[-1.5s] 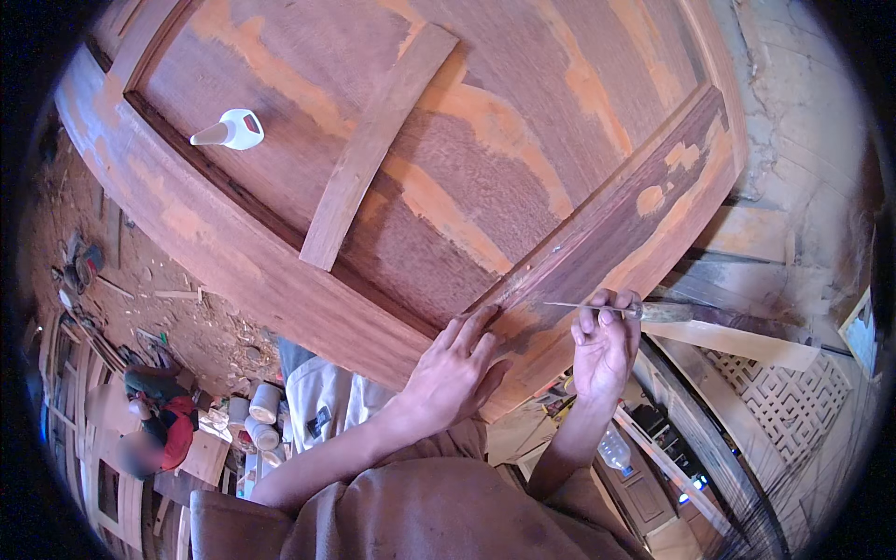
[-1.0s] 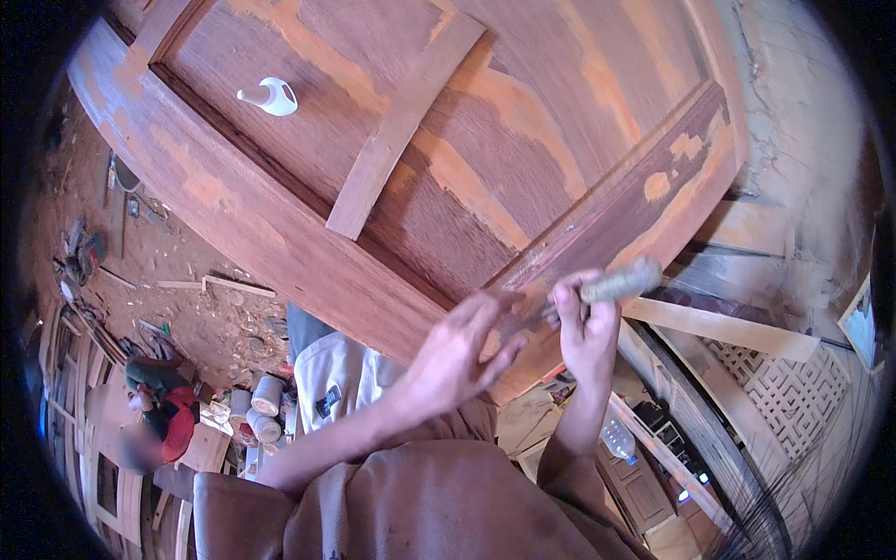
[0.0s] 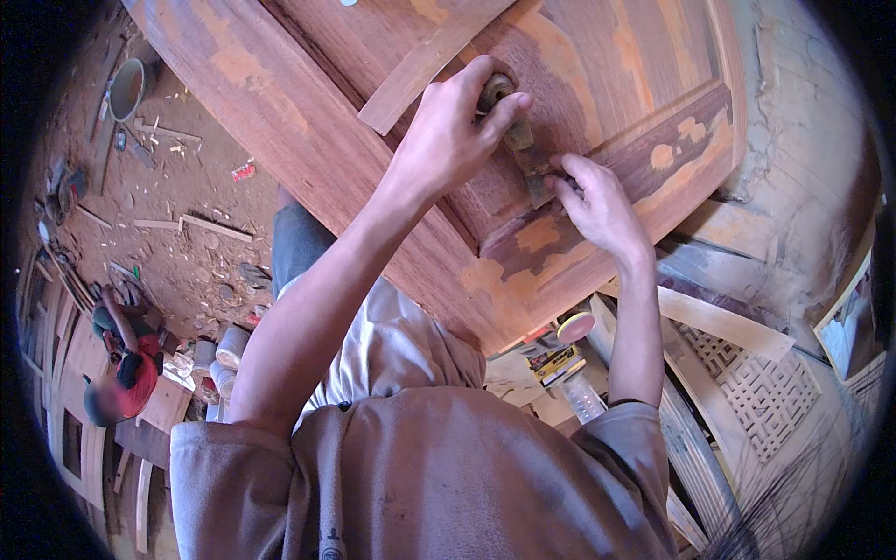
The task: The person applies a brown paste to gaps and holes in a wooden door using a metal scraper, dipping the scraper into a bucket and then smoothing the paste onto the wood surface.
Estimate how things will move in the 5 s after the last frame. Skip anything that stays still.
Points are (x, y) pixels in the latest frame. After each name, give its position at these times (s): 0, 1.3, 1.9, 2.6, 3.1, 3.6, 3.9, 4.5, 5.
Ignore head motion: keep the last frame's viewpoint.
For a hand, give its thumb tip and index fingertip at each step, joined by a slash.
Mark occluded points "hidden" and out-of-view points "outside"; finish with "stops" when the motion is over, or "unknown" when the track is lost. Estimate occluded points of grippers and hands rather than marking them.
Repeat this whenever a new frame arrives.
metal scraper with worn handle: (519, 137) (514, 141) (517, 144) (514, 142) (516, 145) (504, 149) (521, 149) (341, 249) (540, 256)
left hand: (529, 101)/(508, 85) (522, 100)/(497, 87) (524, 102)/(494, 91) (521, 100)/(489, 87) (518, 107)/(495, 89) (507, 117)/(478, 99) (529, 110)/(505, 98) (294, 194)/(298, 180) (481, 358)/(495, 324)
right hand: (555, 180)/(557, 169) (551, 179)/(554, 163) (551, 181)/(556, 168) (552, 179)/(556, 165) (553, 180)/(555, 166) (547, 183)/(548, 170) (559, 183)/(559, 171) (499, 249)/(510, 231) (535, 274)/(515, 231)

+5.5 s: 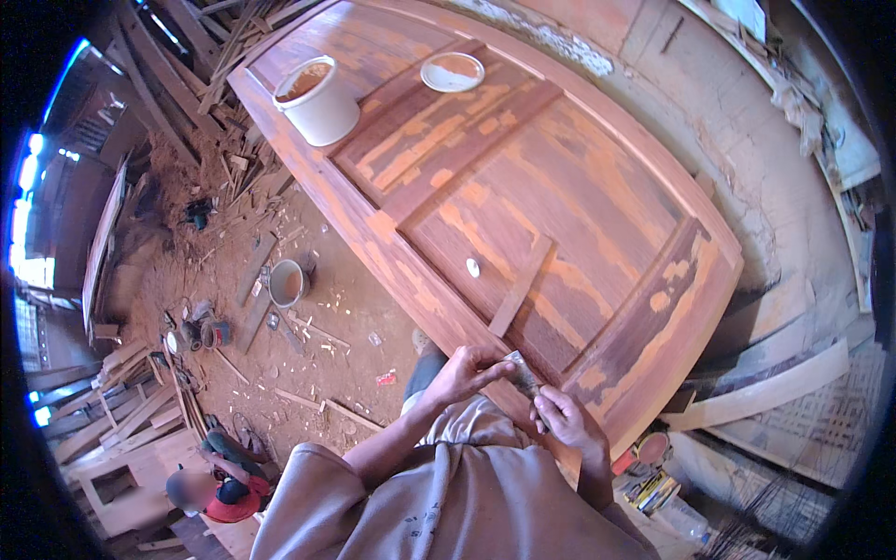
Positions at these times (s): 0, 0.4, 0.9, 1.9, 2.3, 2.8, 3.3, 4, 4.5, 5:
metal scraper with worn handle: (531, 384) (443, 358) (316, 85) (333, 76) (339, 73) (339, 63) (331, 82) (322, 105) (439, 280) (532, 374)
left hand: (515, 369)/(512, 362) (403, 314)/(411, 318) (223, 260)/(233, 259) (253, 276)/(262, 274) (258, 271)/(268, 269) (255, 267)/(264, 264) (256, 262)/(265, 261) (270, 258)/(279, 259) (346, 185)/(345, 196) (449, 296)/(444, 297)
right hand: (538, 401)/(536, 412) (450, 362)/(462, 378) (324, 87)/(325, 80) (334, 69)/(342, 72) (340, 68)/(350, 70) (338, 58)/(349, 65) (337, 92)/(339, 78) (331, 106)/(313, 101) (448, 287)/(433, 254) (536, 374)/(526, 372)

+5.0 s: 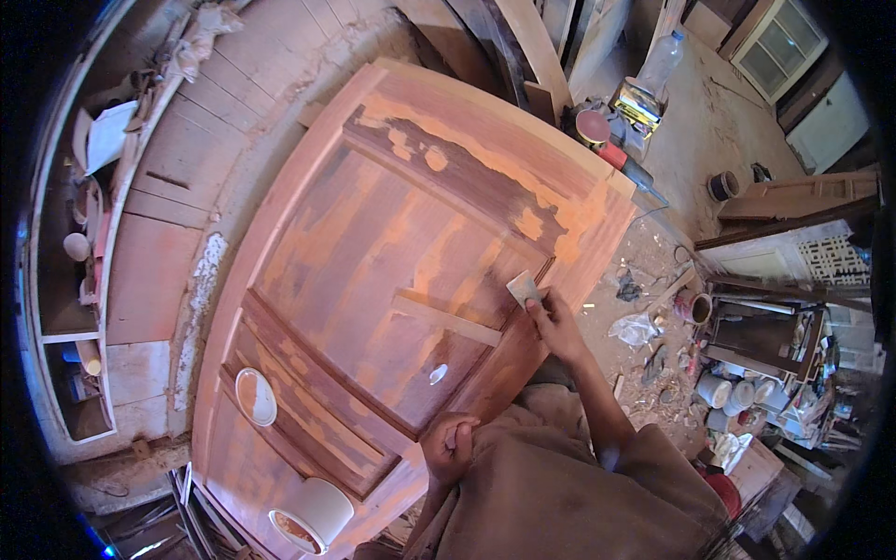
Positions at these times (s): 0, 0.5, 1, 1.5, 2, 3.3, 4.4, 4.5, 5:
metal scraper with worn handle: (533, 302) (560, 215) (548, 209) (546, 206) (555, 287) (500, 270) stops
left hand: (466, 421)/(468, 421) (376, 439)/(382, 438) (373, 435)/(382, 433) (371, 440)/(378, 437) (368, 436)/(383, 430) (478, 284)/(481, 282) stops
right hand: (532, 300)/(532, 307) (536, 232)/(545, 220) (528, 231)/(539, 218) (532, 218)/(544, 204) (546, 263)/(550, 249) (524, 269)/(521, 240) stops

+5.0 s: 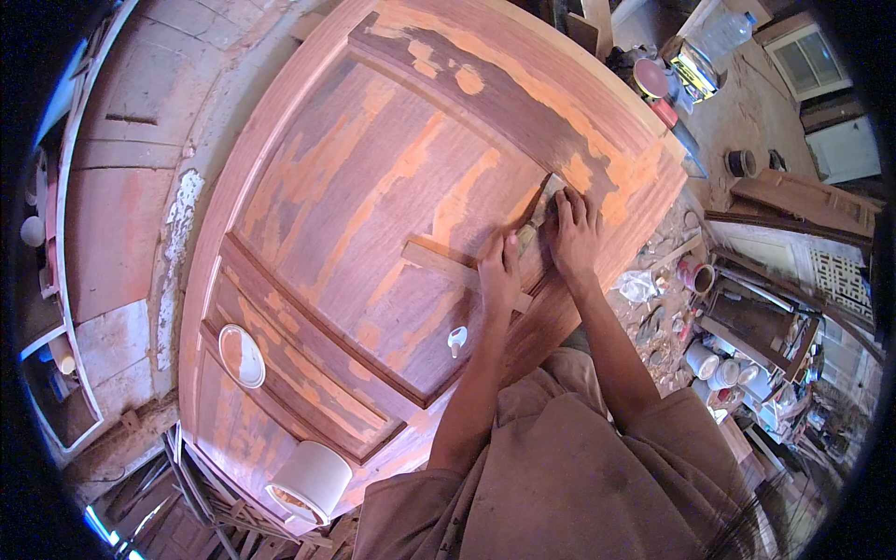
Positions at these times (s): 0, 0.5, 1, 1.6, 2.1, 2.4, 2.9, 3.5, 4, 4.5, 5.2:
metal scraper with worn handle: (535, 221) (534, 222) (535, 223) (587, 247) (604, 182) (602, 171) (597, 169) (594, 174) (603, 179) (650, 176) (609, 133)
left hand: (512, 236)/(512, 231) (515, 236)/(514, 234) (513, 236)/(514, 234) (602, 283)/(576, 248) (559, 345)/(545, 311) (521, 372)/(512, 343) (512, 370)/(502, 344) (511, 370)/(501, 346) (508, 371)/(497, 346) (507, 379)/(498, 356) (513, 399)/(509, 381)
right hand: (556, 217)/(563, 191) (558, 218)/(563, 192) (558, 219)/(562, 194) (580, 230)/(584, 203) (590, 190)/(586, 176) (585, 181)/(582, 169) (578, 180)/(575, 168) (580, 181)/(575, 169) (588, 191)/(585, 178) (627, 180)/(617, 168) (586, 157)/(577, 144)

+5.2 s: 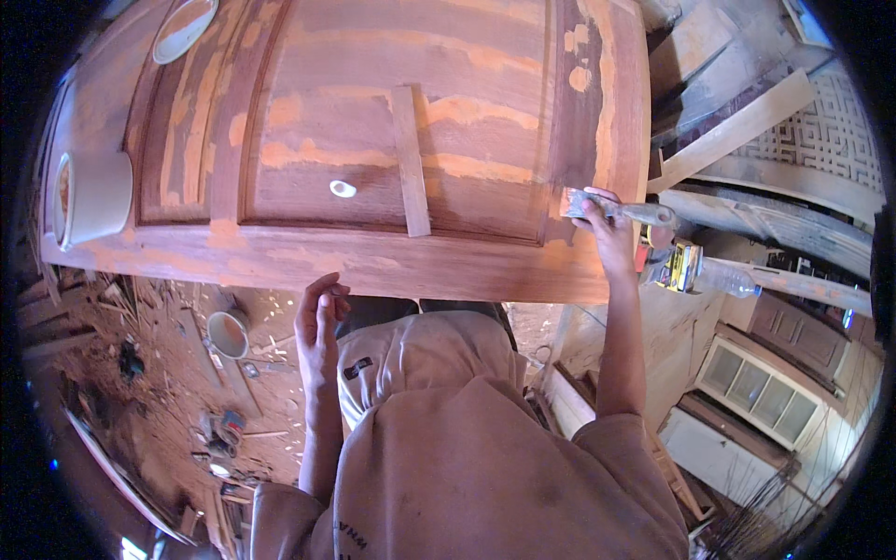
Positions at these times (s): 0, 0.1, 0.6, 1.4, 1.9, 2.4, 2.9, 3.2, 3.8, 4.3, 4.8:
metal scraper with worn handle: (617, 209) (614, 204) (599, 194) (589, 192) (582, 197) (623, 225) (585, 191) (577, 177) (504, 174) (610, 197) (578, 172)
left hand: (328, 294)/(339, 277) (331, 310)/(343, 294) (327, 334)/(336, 319) (310, 323)/(319, 310) (315, 321)/(326, 306) (306, 330)/(316, 315) (324, 343)/(332, 329) (317, 346)/(326, 332) (286, 339)/(297, 325) (294, 329)/(306, 316) (300, 341)/(312, 327)
right hand: (587, 201)/(588, 189) (579, 195)/(581, 185) (569, 186)/(568, 176) (562, 186)/(562, 177) (557, 191)/(555, 182) (605, 208)/(598, 198) (562, 182)/(556, 177) (557, 172)/(555, 171) (515, 177)/(519, 179) (585, 182)/(579, 177) (558, 171)/(557, 178)

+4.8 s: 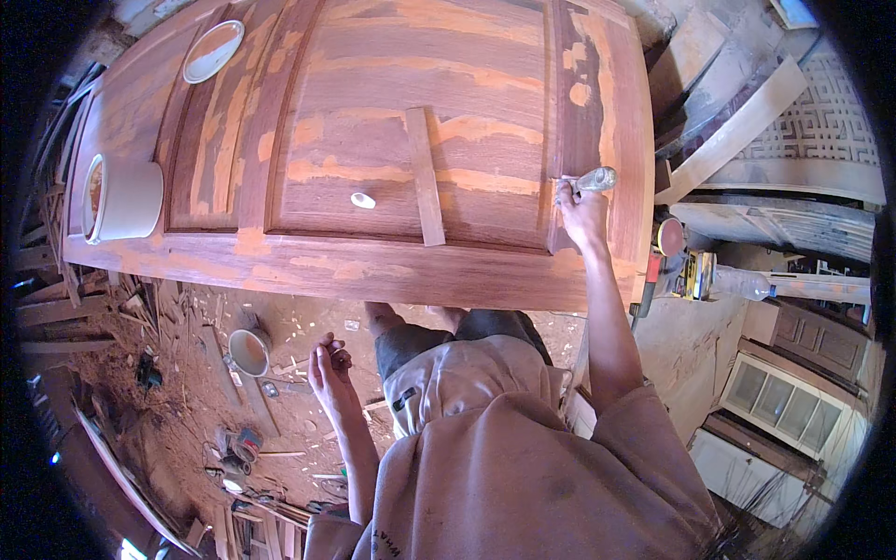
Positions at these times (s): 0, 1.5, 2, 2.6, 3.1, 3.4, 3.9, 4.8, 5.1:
metal scraper with worn handle: (581, 183) (599, 192) (573, 196) (604, 212) (617, 234) (611, 192) (593, 114) (514, 113) (516, 108)
left hand: (317, 348)/(329, 336) (298, 355)/(309, 342) (296, 351)/(307, 338) (307, 358)/(318, 345) (333, 342)/(345, 329) (302, 332)/(313, 319) (270, 311)/(280, 300) (256, 284)/(268, 276) (257, 273)/(269, 264)
right hand: (562, 184)/(562, 192) (571, 186)/(567, 185) (554, 194)/(552, 193) (594, 202)/(585, 198) (603, 219)/(592, 211) (594, 174)/(582, 170) (573, 106)/(568, 112) (525, 118)/(535, 117) (524, 115)/(530, 117)

